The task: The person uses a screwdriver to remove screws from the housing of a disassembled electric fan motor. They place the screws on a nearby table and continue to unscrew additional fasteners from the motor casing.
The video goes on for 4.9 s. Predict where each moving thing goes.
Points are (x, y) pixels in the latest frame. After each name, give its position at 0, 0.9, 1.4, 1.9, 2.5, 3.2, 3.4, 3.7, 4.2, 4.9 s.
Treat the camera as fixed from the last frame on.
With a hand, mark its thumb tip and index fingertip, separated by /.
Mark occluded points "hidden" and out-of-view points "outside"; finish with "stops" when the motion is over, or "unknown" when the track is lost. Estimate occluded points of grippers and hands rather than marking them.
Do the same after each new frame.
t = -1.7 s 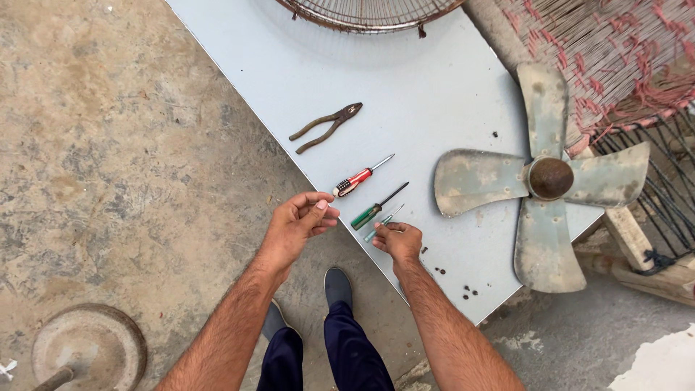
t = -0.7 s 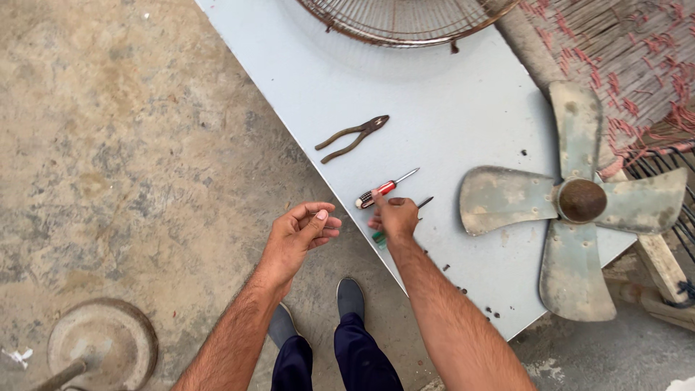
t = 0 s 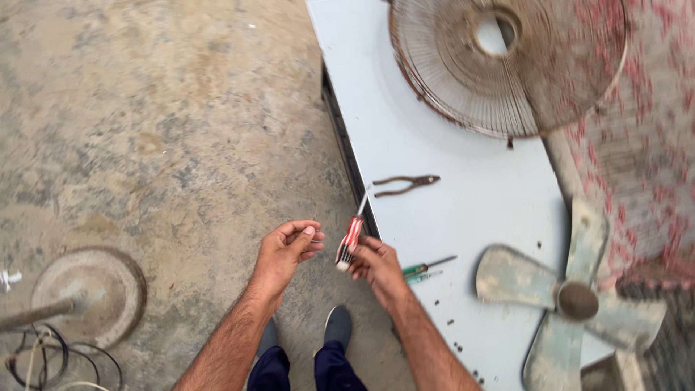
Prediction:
red and white striped screwdriver: (354, 229) outside outside outside outside outside outside outside outside outside
left hand: (308, 228)/(318, 226) outside outside outside outside outside outside outside outside outside
right hand: (354, 249)/(348, 245) (15, 386)/(3, 369) outside outside outside outside outside outside outside outside

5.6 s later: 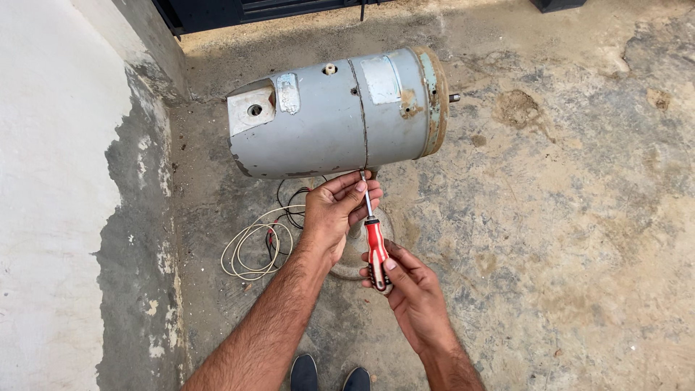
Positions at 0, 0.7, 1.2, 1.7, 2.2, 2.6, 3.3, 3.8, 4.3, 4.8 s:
left hand: (364, 183)/(369, 175) (368, 195)/(367, 180) (366, 197)/(367, 179) (367, 198)/(369, 185) (369, 192)/(371, 179) (366, 190)/(368, 177) (365, 192)/(367, 180) (365, 190)/(365, 176) (365, 185)/(365, 176) (352, 180)/(360, 177)
right hand: (388, 259)/(377, 240) (376, 265)/(382, 242) (379, 261)/(377, 241) (368, 269)/(377, 244) (379, 253)/(377, 235) (375, 254)/(373, 234) (368, 263)/(374, 243) (364, 264)/(377, 239) (371, 258)/(379, 234) (377, 247)/(375, 234)

